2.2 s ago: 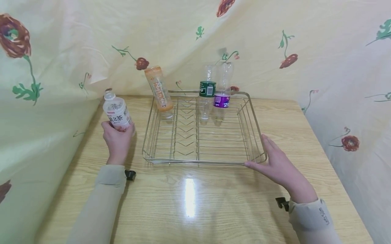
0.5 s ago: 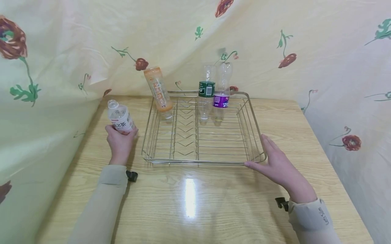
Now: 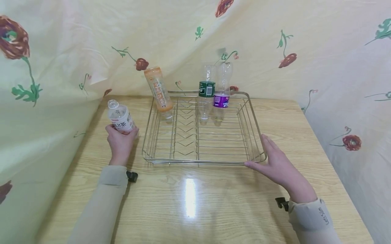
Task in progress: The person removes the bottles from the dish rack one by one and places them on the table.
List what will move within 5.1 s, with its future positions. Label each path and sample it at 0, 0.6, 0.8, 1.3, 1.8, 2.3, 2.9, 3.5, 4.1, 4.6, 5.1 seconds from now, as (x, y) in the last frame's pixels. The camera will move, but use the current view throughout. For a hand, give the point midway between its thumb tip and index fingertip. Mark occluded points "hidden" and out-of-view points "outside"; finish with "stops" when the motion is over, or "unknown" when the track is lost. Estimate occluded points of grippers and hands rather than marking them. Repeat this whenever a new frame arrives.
left hand: (133, 126) (132, 122) (131, 121) (128, 118) (125, 115) (120, 111) (121, 106) (128, 102) (140, 99) (145, 99) (150, 95)

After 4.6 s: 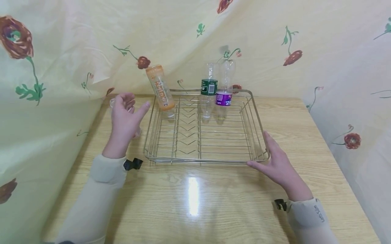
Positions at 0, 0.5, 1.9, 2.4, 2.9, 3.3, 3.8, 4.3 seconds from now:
left hand: (147, 98) (151, 94) (157, 91) (158, 90) (159, 92) (162, 91) (164, 91) (166, 90)

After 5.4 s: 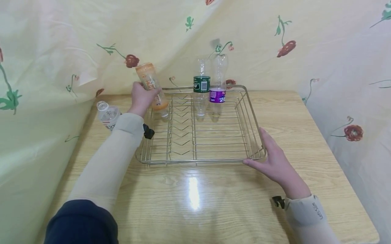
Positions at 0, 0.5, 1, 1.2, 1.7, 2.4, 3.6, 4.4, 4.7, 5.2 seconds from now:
orange-labeled plastic bottle: (153, 89) (157, 89) (158, 88) (158, 88) (158, 88) (159, 86) (161, 84) (163, 82) (164, 83) (167, 84)
left hand: (159, 85) (161, 83) (163, 87) (165, 89) (167, 93) (168, 91) (170, 91) (171, 92) (172, 93) (172, 95)

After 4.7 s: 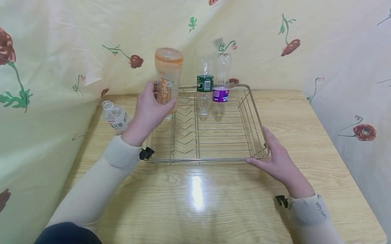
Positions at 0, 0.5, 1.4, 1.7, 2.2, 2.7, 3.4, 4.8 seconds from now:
orange-labeled plastic bottle: (168, 81) (171, 83) (177, 91) (179, 93) (181, 96) (184, 101) (187, 105) (192, 115)
left hand: (175, 92) (176, 94) (178, 100) (179, 102) (181, 104) (182, 108) (184, 111) (188, 118)

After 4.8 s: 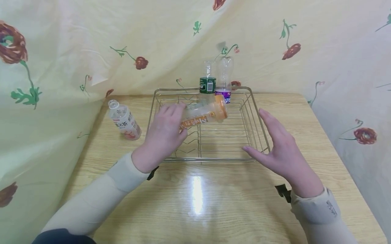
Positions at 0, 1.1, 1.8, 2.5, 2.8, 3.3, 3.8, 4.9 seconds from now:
orange-labeled plastic bottle: (195, 115) (199, 120) (201, 122) (204, 123) (206, 124) (209, 125) (213, 129) (218, 131)
left hand: (192, 117) (197, 121) (199, 120) (202, 122) (204, 122) (208, 123) (213, 126) (218, 129)
right hand: (258, 130) (251, 128) (243, 128) (238, 128) (237, 128) (234, 129) (232, 130) (234, 133)

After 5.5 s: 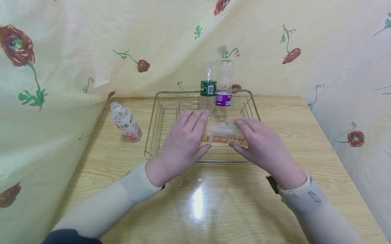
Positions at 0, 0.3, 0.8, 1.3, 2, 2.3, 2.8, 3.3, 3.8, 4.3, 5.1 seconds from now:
orange-labeled plastic bottle: (222, 131) (226, 130) (232, 128) (237, 126) (244, 122) (247, 122) (251, 121) (255, 120) (258, 119) (262, 117) (267, 116)
left hand: (216, 130) (214, 129) (210, 127) (207, 128) (203, 129) (202, 130) (201, 130) (198, 131) (197, 132) (194, 133) (185, 137)
right hand: (240, 134) (244, 133) (250, 132) (256, 132) (264, 129) (266, 129) (268, 127) (271, 127) (273, 126) (277, 126) (280, 124)

